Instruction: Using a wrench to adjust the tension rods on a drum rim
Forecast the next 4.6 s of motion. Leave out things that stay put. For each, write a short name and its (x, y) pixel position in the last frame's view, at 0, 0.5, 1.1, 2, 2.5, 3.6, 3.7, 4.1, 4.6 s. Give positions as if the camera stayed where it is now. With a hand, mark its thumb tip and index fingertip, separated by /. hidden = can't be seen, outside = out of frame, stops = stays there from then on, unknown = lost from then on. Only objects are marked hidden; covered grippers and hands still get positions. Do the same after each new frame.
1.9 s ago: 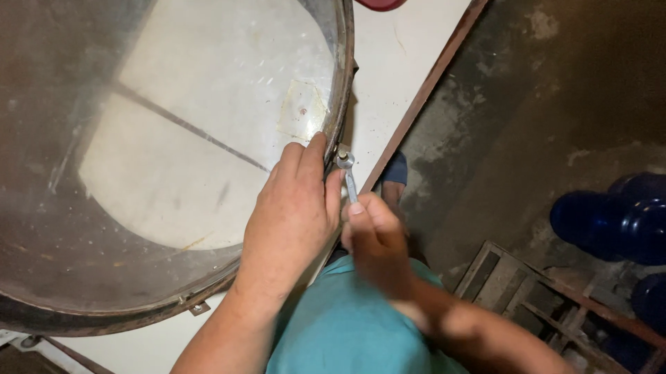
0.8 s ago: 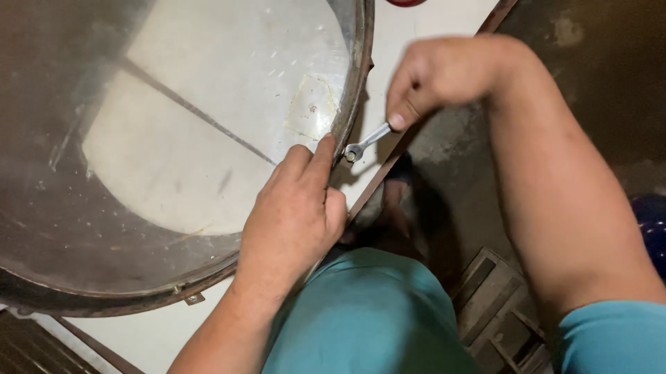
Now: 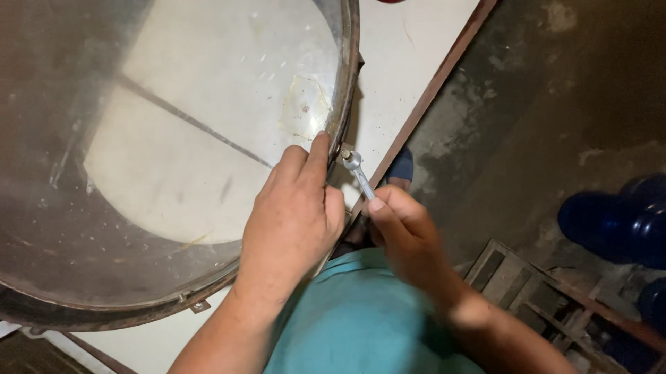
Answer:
small silver open-end wrench: (361, 179) (352, 177) (364, 135) (356, 177) (359, 184) (350, 179) (348, 175) (350, 176) (374, 142)
right hand: (375, 203)/(369, 222) (354, 203)/(349, 222) (387, 124)/(380, 121) (366, 200)/(364, 218) (368, 210)/(365, 228) (350, 205)/(344, 227) (344, 210)/(336, 226) (351, 205)/(357, 223) (399, 141)/(409, 145)

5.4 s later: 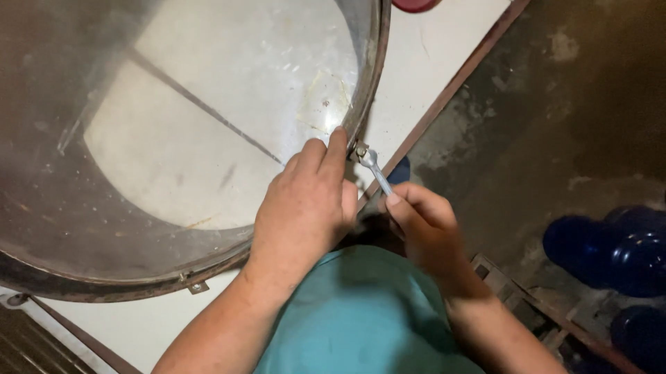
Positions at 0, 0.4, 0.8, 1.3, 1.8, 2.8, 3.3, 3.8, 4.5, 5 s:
small silver open-end wrench: (380, 177) (369, 175) (384, 162) (399, 119) (372, 177) hidden hidden hidden hidden (384, 74)
large drum with clear head and metal rim: (176, 125) (176, 125) (176, 125) (176, 125) (176, 125) (148, 123) (75, 170) (73, 175) (108, 158) (156, 109)
metal drum tension rod: (361, 152) (361, 150) (363, 152) (360, 148) (359, 153) (344, 158) hidden hidden hidden hidden
left hand: (341, 191)/(339, 131) (342, 185)/(340, 130) (341, 188)/(340, 131) (344, 191)/(339, 132) (337, 189)/(336, 133) (305, 229)/(295, 177) (278, 248)/(263, 225) (260, 237)/(259, 231) (285, 241)/(282, 219) (430, 298)/(405, 269)
right hand: (392, 198)/(383, 212) (370, 202)/(368, 215) (400, 178)/(398, 191) (427, 119)/(428, 120) (382, 196)/(379, 215) (392, 87)/(401, 89) (363, 145)/(373, 144) (358, 150)/(372, 138) (364, 147)/(383, 142) (353, 153)/(375, 135)

